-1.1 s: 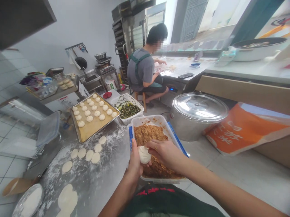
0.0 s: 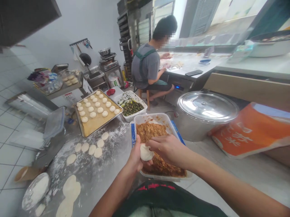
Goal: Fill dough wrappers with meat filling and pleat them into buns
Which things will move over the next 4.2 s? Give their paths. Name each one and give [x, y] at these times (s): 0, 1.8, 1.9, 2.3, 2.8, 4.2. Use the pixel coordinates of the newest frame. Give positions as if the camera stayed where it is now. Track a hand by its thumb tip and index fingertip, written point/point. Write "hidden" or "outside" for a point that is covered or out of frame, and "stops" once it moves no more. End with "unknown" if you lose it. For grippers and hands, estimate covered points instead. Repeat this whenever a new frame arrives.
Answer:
white pleated bun: [146, 153] [108, 160] [105, 159] [100, 136] [106, 115] [107, 116]
left hand: [137, 137]/[151, 149] [101, 151]/[113, 155] [99, 150]/[109, 154] [96, 141]/[104, 140] [98, 136]/[103, 136] [97, 136]/[100, 136]
right hand: [153, 149]/[154, 151] [107, 160]/[105, 156] [106, 158]/[105, 157] [103, 133]/[102, 135] [106, 114]/[106, 116] [105, 118]/[106, 112]

